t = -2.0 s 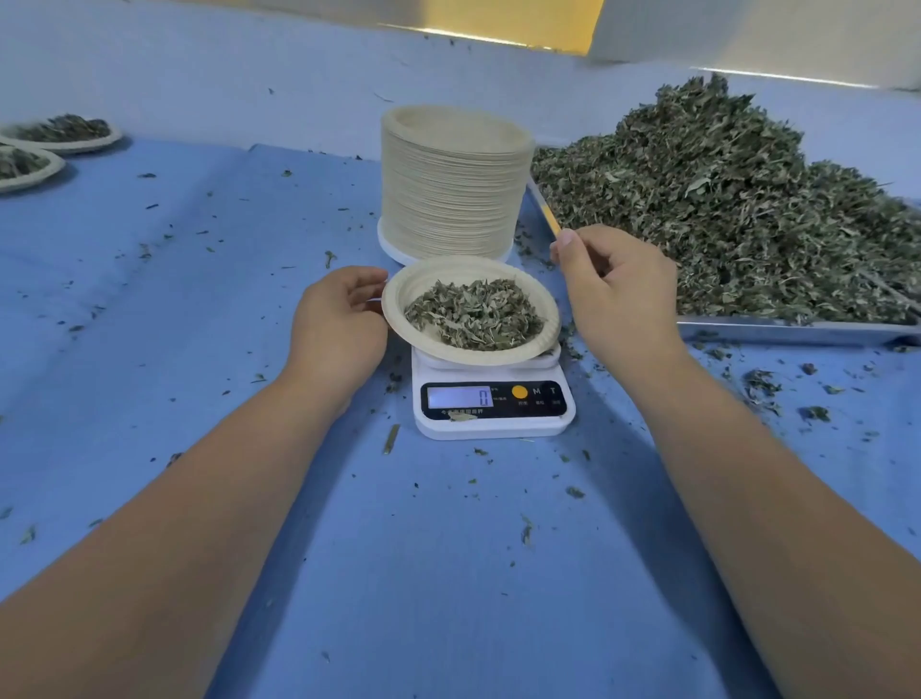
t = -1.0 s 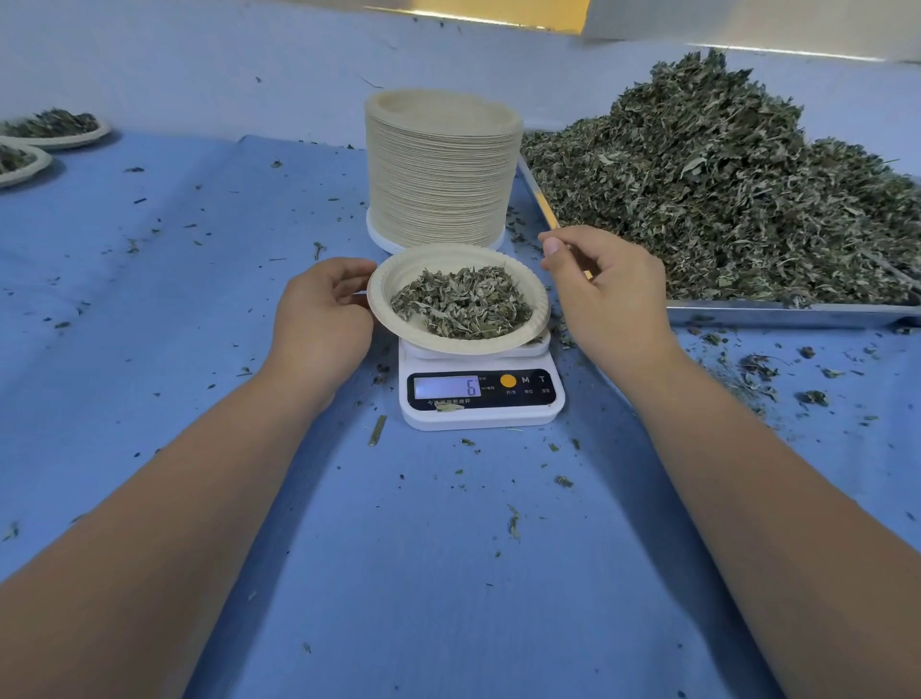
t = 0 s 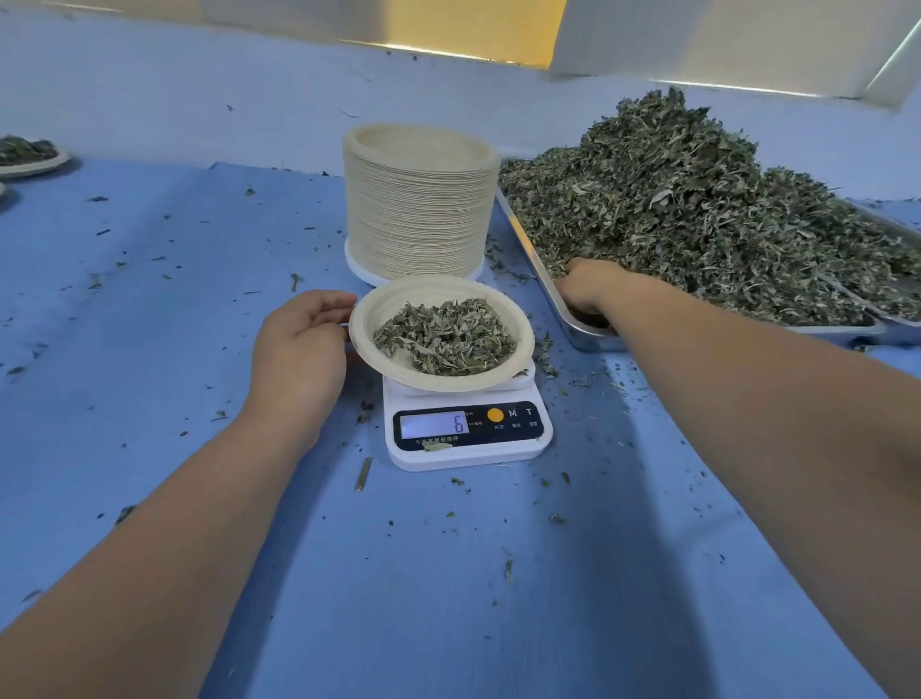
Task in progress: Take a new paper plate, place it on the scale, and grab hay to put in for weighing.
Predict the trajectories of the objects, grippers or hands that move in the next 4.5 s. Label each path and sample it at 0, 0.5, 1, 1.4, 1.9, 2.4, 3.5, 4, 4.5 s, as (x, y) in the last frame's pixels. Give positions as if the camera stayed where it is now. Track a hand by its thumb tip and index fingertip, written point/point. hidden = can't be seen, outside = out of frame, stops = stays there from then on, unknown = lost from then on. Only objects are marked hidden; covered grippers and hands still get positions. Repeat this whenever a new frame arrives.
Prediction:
right hand: (557, 282)/(572, 279) (569, 272)/(569, 282) (570, 300)/(594, 318) (550, 262)/(580, 306) (556, 278)/(588, 323) (428, 201)/(480, 254) (536, 216)/(539, 264) (605, 223)/(605, 254) (552, 325)/(541, 322)

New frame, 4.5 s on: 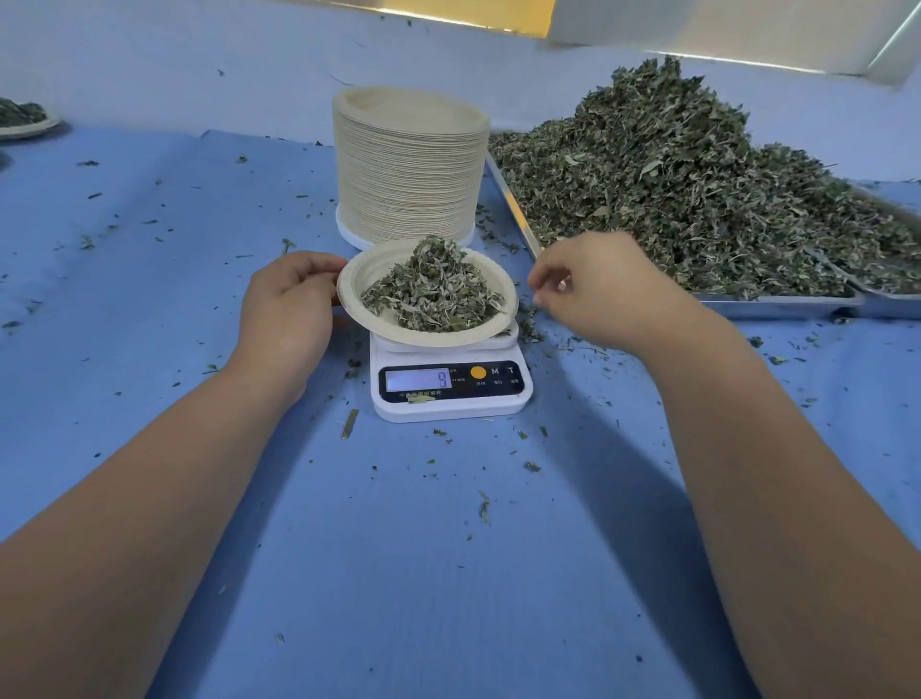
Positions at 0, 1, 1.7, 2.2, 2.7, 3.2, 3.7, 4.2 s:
paper plate: (427, 293) (427, 293) (427, 293) (427, 293) (427, 293) (427, 293) (423, 292) (348, 276)
small clump of hay: (436, 258) (436, 258) (429, 245) (438, 231) hidden hidden hidden hidden
left hand: (325, 288)/(352, 271) (323, 282)/(345, 264) (322, 282)/(345, 263) (322, 284)/(346, 265) (322, 283)/(345, 263) (323, 282)/(343, 268) (319, 233)/(338, 227) (265, 271)/(279, 245)
right hand: (537, 288)/(527, 285) (574, 245)/(556, 248) (401, 233)/(412, 240) (421, 210)/(422, 215) (566, 198)/(560, 202) (561, 246)/(555, 264) (497, 257)/(499, 280) (405, 263)/(409, 281)

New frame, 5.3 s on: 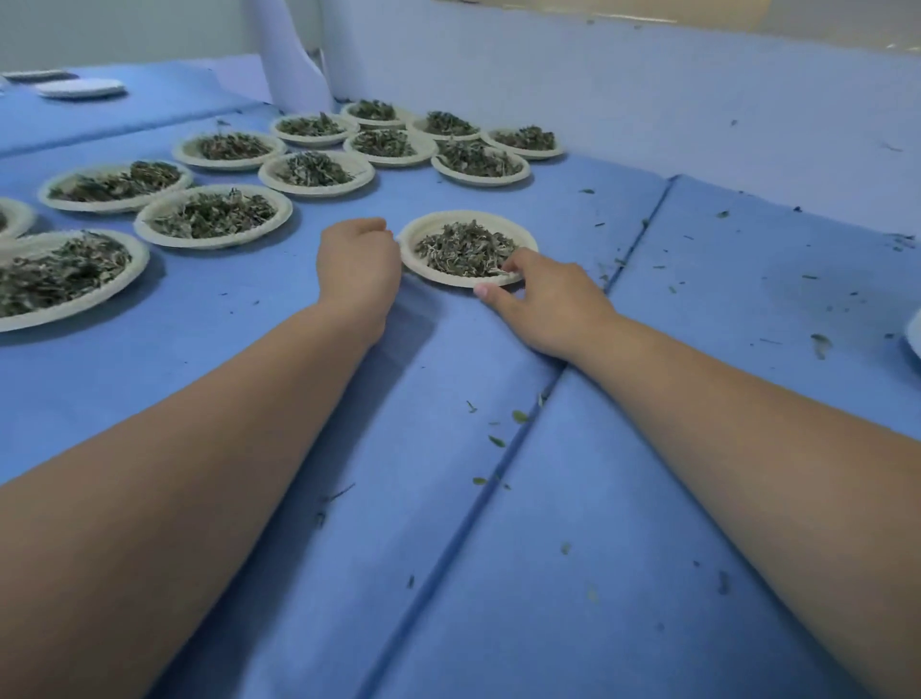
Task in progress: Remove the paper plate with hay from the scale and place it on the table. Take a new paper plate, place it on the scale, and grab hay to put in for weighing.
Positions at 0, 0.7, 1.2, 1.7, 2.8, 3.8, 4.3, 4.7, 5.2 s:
paper plate: (468, 248) (418, 194) stops
left hand: (388, 249)/(400, 231) (393, 258)/(394, 222) (396, 247)/(406, 219) (440, 266)/(443, 236) outside outside outside outside outside
right hand: (479, 283)/(505, 270) (417, 217)/(451, 207) (421, 222)/(454, 204) (458, 266)/(489, 237) outside outside outside outside outside

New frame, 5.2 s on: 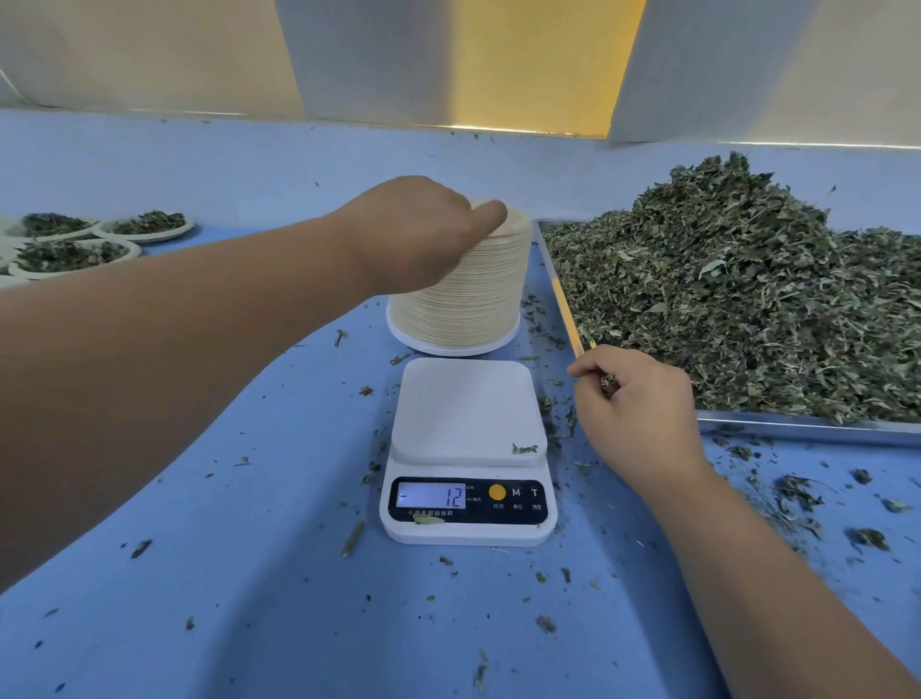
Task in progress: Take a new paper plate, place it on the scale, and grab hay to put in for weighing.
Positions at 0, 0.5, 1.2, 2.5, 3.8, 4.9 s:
paper plate: (476, 221) (437, 230) (466, 377) (468, 397) stops
left hand: (446, 228)/(477, 207) (358, 282)/(382, 258) (391, 375)/(390, 325) (347, 380)/(367, 352) (363, 358)/(355, 380) (357, 360)/(380, 374)
right hand: (593, 373)/(570, 372) (590, 374)/(571, 352) (590, 403)/(586, 417) (606, 390)/(575, 377) (581, 332)/(594, 335) (602, 277)/(611, 326)

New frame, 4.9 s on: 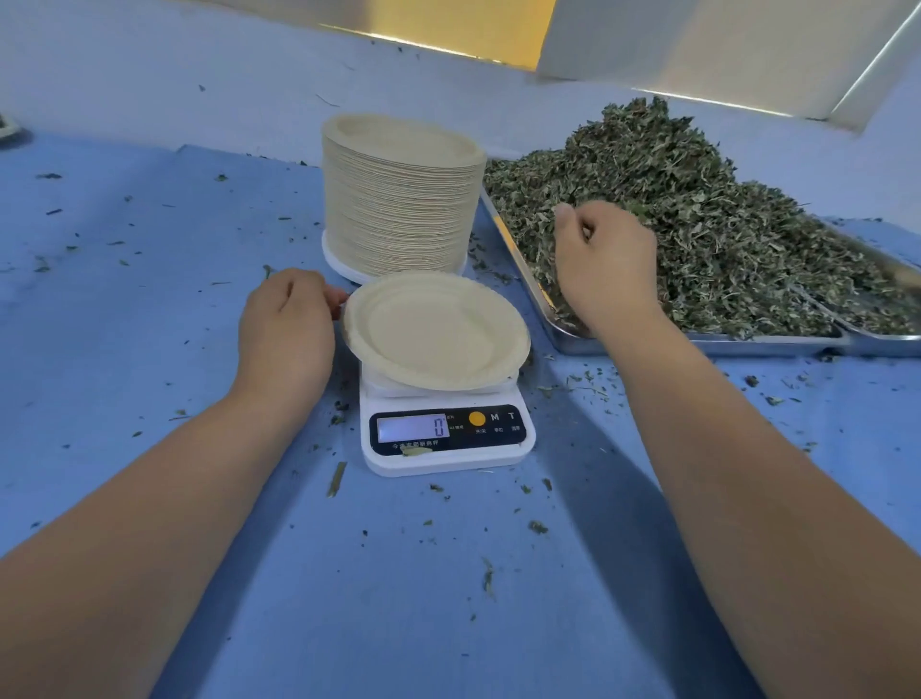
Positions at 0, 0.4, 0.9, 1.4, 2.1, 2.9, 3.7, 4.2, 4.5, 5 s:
left hand: (310, 293)/(338, 309) (312, 290)/(342, 298) (318, 293)/(348, 302) (306, 291)/(344, 287) stops
right hand: (566, 205)/(574, 255) (408, 248)/(426, 268) (564, 278)/(566, 297) (540, 286)/(574, 335) (544, 283)/(573, 334) (491, 211)/(505, 244) (574, 271)/(578, 277) (575, 299)/(573, 301) (567, 305)/(571, 312) (564, 246)/(561, 249)

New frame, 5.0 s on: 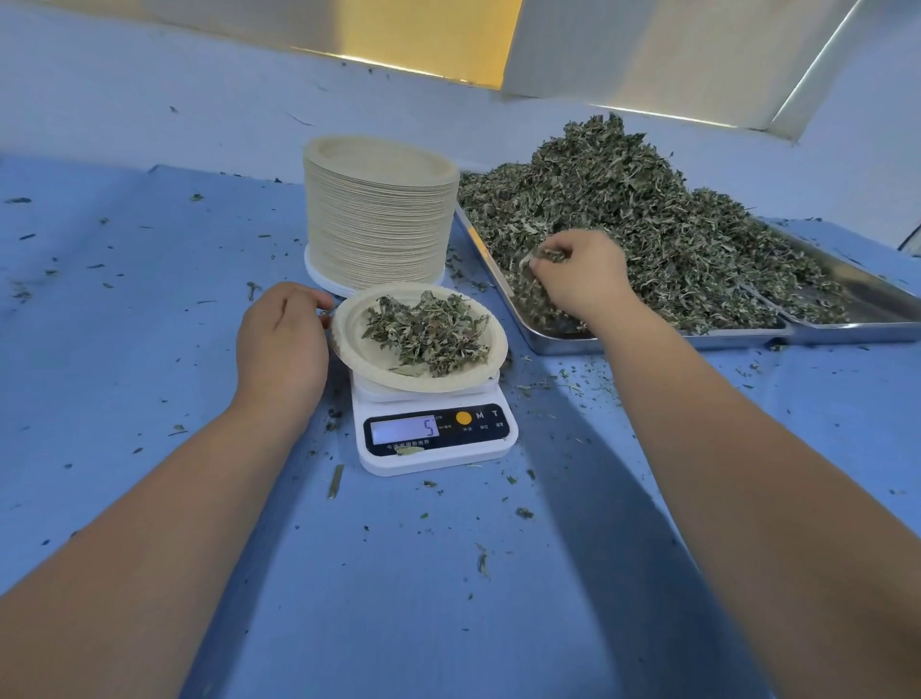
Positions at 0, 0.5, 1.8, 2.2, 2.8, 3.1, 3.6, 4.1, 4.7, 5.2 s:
bunch of hay: (538, 277) (417, 285) (449, 262) (458, 252) (505, 232) hidden hidden hidden hidden hidden
pinch of hay: hidden hidden hidden hidden hidden hidden hidden (436, 316) (454, 280) hidden
left hand: (299, 306)/(335, 303) (306, 307)/(339, 307) (312, 302)/(341, 307) (311, 302)/(340, 306) (310, 297)/(344, 301) (311, 303)/(345, 305) (311, 288)/(331, 286) (321, 295)/(342, 294) stops
right hand: (535, 255)/(532, 258) (404, 265)/(400, 248) (428, 229)/(428, 250) (444, 211)/(442, 232) (504, 193)/(496, 198) (535, 253)/(541, 260) (508, 289)/(501, 309) (412, 324)/(411, 302) (467, 266)/(458, 256) (582, 289)/(568, 282)

